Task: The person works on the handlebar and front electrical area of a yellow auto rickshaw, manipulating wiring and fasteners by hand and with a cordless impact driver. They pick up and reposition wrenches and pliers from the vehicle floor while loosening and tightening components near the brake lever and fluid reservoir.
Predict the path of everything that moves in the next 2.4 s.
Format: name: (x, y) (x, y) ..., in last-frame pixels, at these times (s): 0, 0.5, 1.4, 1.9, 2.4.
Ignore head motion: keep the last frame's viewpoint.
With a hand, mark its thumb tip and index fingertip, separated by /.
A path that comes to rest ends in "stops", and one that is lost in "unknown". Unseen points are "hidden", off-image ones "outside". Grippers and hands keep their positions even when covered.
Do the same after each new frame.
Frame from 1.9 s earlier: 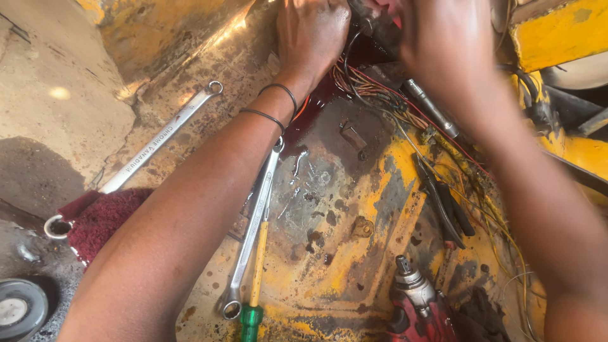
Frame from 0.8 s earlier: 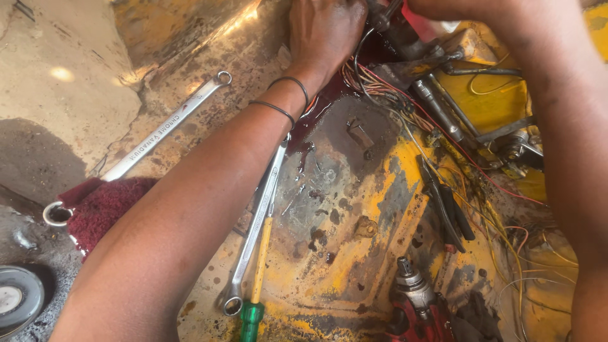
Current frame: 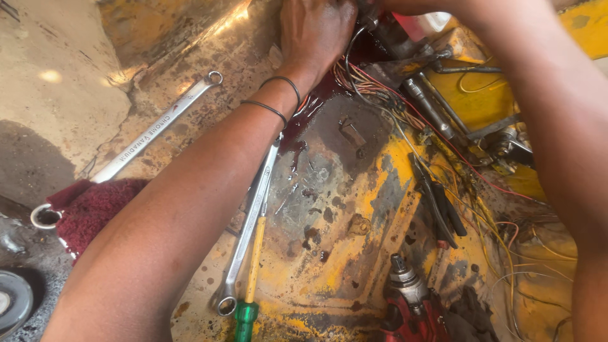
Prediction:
left hand: (347, 1)/outside (345, 0)/outside (343, 2)/outside outside (330, 9)/(328, 9)

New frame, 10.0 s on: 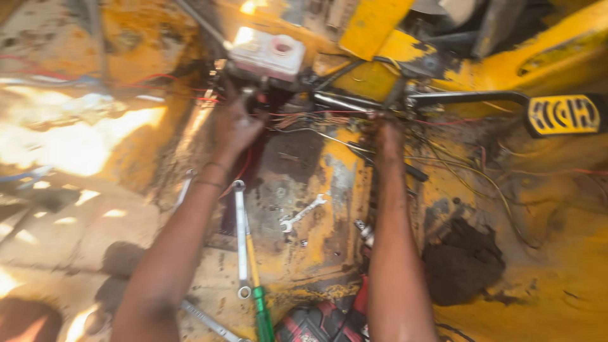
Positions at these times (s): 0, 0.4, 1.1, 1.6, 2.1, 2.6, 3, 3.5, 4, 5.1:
red and black cordless impact driver: (342, 318) (342, 318) (342, 318) (342, 318) (342, 318) (359, 306) (362, 238) (390, 175) (391, 172) (384, 170)
left hand: (265, 115)/(256, 101) (274, 109)/(260, 97) (270, 102)/(256, 88) (363, 118)/(367, 110) (370, 120)/(380, 100) (367, 110)/(371, 97) (366, 121)/(372, 98) (367, 121)/(374, 89) (373, 123)/(377, 94) (364, 119)/(378, 90)
right hand: (377, 109)/(372, 109) (362, 110)/(362, 107) (374, 110)/(373, 112) (392, 109)/(382, 110) (399, 113)/(400, 111) (351, 298)/(365, 283) (396, 220)/(391, 212) (395, 133)/(387, 138) (375, 135)/(384, 151) (374, 134)/(393, 150)

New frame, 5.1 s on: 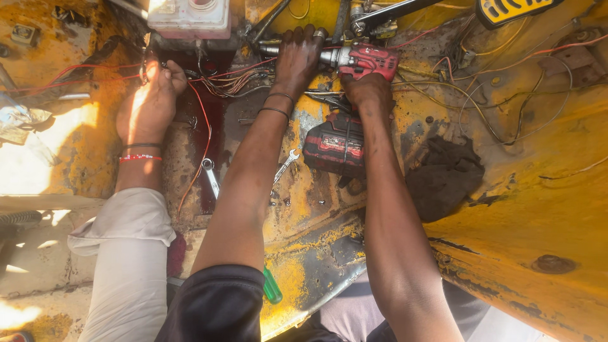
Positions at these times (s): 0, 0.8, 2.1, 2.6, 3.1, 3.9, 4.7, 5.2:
red and black cordless impact driver: (353, 109) (357, 110) (374, 115) (369, 114) (365, 109) (369, 101) (375, 78) (372, 92)
chrome socket with extension bar: (292, 51) (294, 53) (294, 55) (294, 51) (300, 43) (299, 41) (299, 30) (298, 39)
left hand: (323, 61)/(328, 25) (332, 57)/(331, 32) (320, 53)/(328, 27) (328, 67)/(329, 44) (331, 57)/(329, 48) (328, 44)/(331, 33) (326, 21)/outside (328, 40)/(334, 14)
right hand: (337, 75)/(361, 87) (336, 76)/(355, 93) (362, 82)/(368, 81) (349, 87)/(366, 73) (351, 84)/(366, 72) (350, 75)/(365, 78) (357, 51)/(399, 45) (348, 65)/(385, 65)

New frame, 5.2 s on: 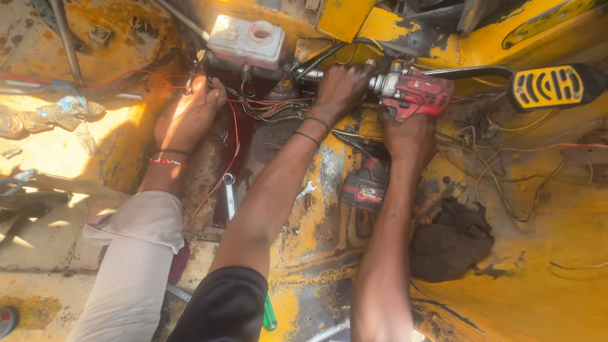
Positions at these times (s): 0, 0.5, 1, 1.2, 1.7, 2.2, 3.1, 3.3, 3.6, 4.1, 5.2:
red and black cordless impact driver: (394, 141) (393, 142) (390, 151) (380, 154) (382, 153) (384, 150) (398, 213) (395, 217) (407, 205) stops
chrome socket with extension bar: (334, 79) (335, 79) (338, 84) (335, 84) (337, 84) (338, 85) (349, 130) (352, 133) (363, 134) stops
left hand: (362, 85)/(372, 63) (364, 84)/(375, 62) (365, 82)/(373, 73) (364, 94)/(369, 85) (362, 88)/(378, 74) (371, 91)/(382, 76) (384, 149)/(389, 130) (385, 158)/(383, 146) (360, 90)/(359, 78) (374, 83)/(360, 91) (355, 90)/(360, 84)
right hand: (377, 112)/(411, 118) (380, 113)/(416, 117) (376, 126)/(396, 119) (366, 130)/(382, 127) (373, 126)/(393, 139) (371, 132)/(392, 145) (411, 144)/(415, 154) (399, 136)/(413, 145) (380, 162)/(393, 165) (372, 167)/(381, 163) (353, 172)/(360, 166)

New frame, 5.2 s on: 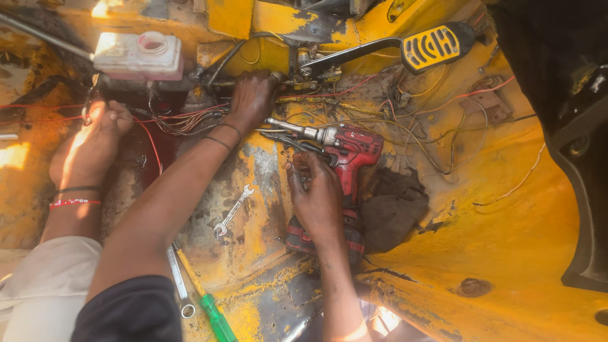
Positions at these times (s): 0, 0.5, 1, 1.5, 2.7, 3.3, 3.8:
left hand: (278, 88)/(282, 82) (288, 83)/(281, 80) (276, 89)/(283, 86) (249, 82)/(244, 81) (133, 28)/(130, 48) (134, 24)/(136, 28) (285, 83)/(280, 86)
right hand: (289, 166)/(295, 159) (296, 167)/(302, 158) (288, 170)/(295, 159) (290, 173)/(296, 159) (285, 168)/(293, 159) (282, 160)/(292, 148) (304, 176)/(311, 166)

